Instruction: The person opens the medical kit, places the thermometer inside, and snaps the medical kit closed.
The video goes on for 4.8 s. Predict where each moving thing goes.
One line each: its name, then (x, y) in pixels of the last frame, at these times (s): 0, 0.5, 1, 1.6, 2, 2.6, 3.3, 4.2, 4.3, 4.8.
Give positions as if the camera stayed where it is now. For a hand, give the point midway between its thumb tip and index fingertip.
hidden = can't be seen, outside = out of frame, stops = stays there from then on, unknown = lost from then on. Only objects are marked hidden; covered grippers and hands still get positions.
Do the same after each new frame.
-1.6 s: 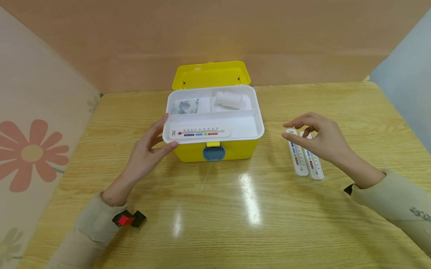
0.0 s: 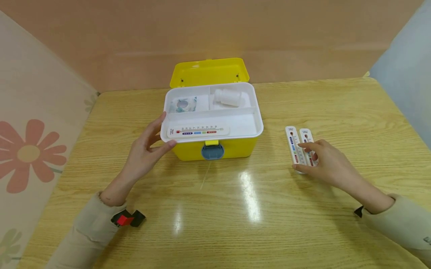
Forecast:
white thermometer case with printed scale: (296, 149) (296, 148) (296, 148) (291, 148) (288, 148) (288, 145) (291, 142) (302, 128) (304, 127) (307, 121)
right hand: (302, 158) (303, 161) (302, 161) (302, 161) (304, 158) (303, 150) (306, 145) (316, 132) (317, 131) (320, 126)

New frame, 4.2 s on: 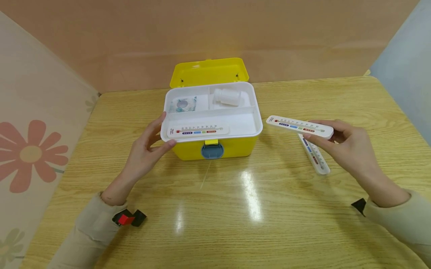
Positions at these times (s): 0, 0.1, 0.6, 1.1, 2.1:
white thermometer case with printed scale: (300, 126) (301, 126) (303, 120) (303, 114) (268, 108)
right hand: (315, 131) (316, 130) (319, 125) (319, 119) (286, 112)

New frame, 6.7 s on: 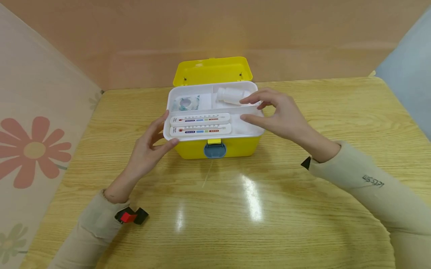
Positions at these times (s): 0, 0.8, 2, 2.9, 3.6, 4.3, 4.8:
right hand: (247, 110) (275, 107) (296, 121) (310, 137) (319, 147) (322, 154) (323, 159)

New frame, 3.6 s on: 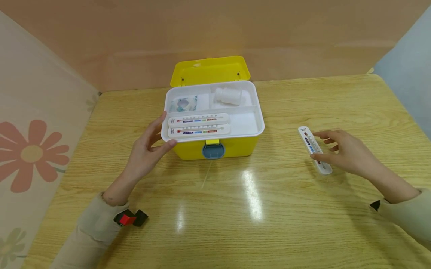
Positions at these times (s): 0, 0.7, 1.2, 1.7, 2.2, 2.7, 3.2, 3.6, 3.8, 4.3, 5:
white thermometer case with printed scale: (315, 150) (315, 150) (315, 149) (314, 149) (315, 147) (319, 144) (321, 142) (321, 141) (321, 140) (318, 134) (317, 121)
right hand: (318, 146) (321, 153) (322, 158) (325, 160) (328, 155) (330, 148) (330, 143) (329, 143) (328, 142) (327, 135) (325, 122)

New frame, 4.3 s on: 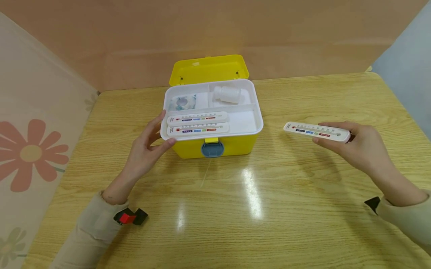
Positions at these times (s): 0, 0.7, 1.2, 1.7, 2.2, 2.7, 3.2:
white thermometer case with printed scale: (317, 132) (316, 118) (315, 111) (305, 106) (284, 106) (260, 108) (238, 110)
right hand: (325, 133) (323, 120) (323, 114) (314, 109) (291, 107) (266, 109) (243, 113)

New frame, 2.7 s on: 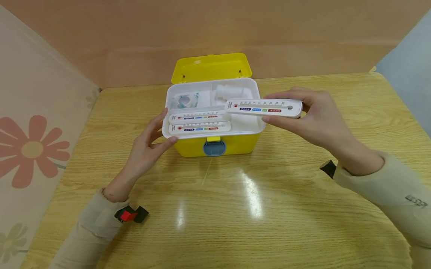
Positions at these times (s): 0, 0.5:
white thermometer case with printed scale: (263, 107) (241, 109)
right hand: (270, 108) (246, 112)

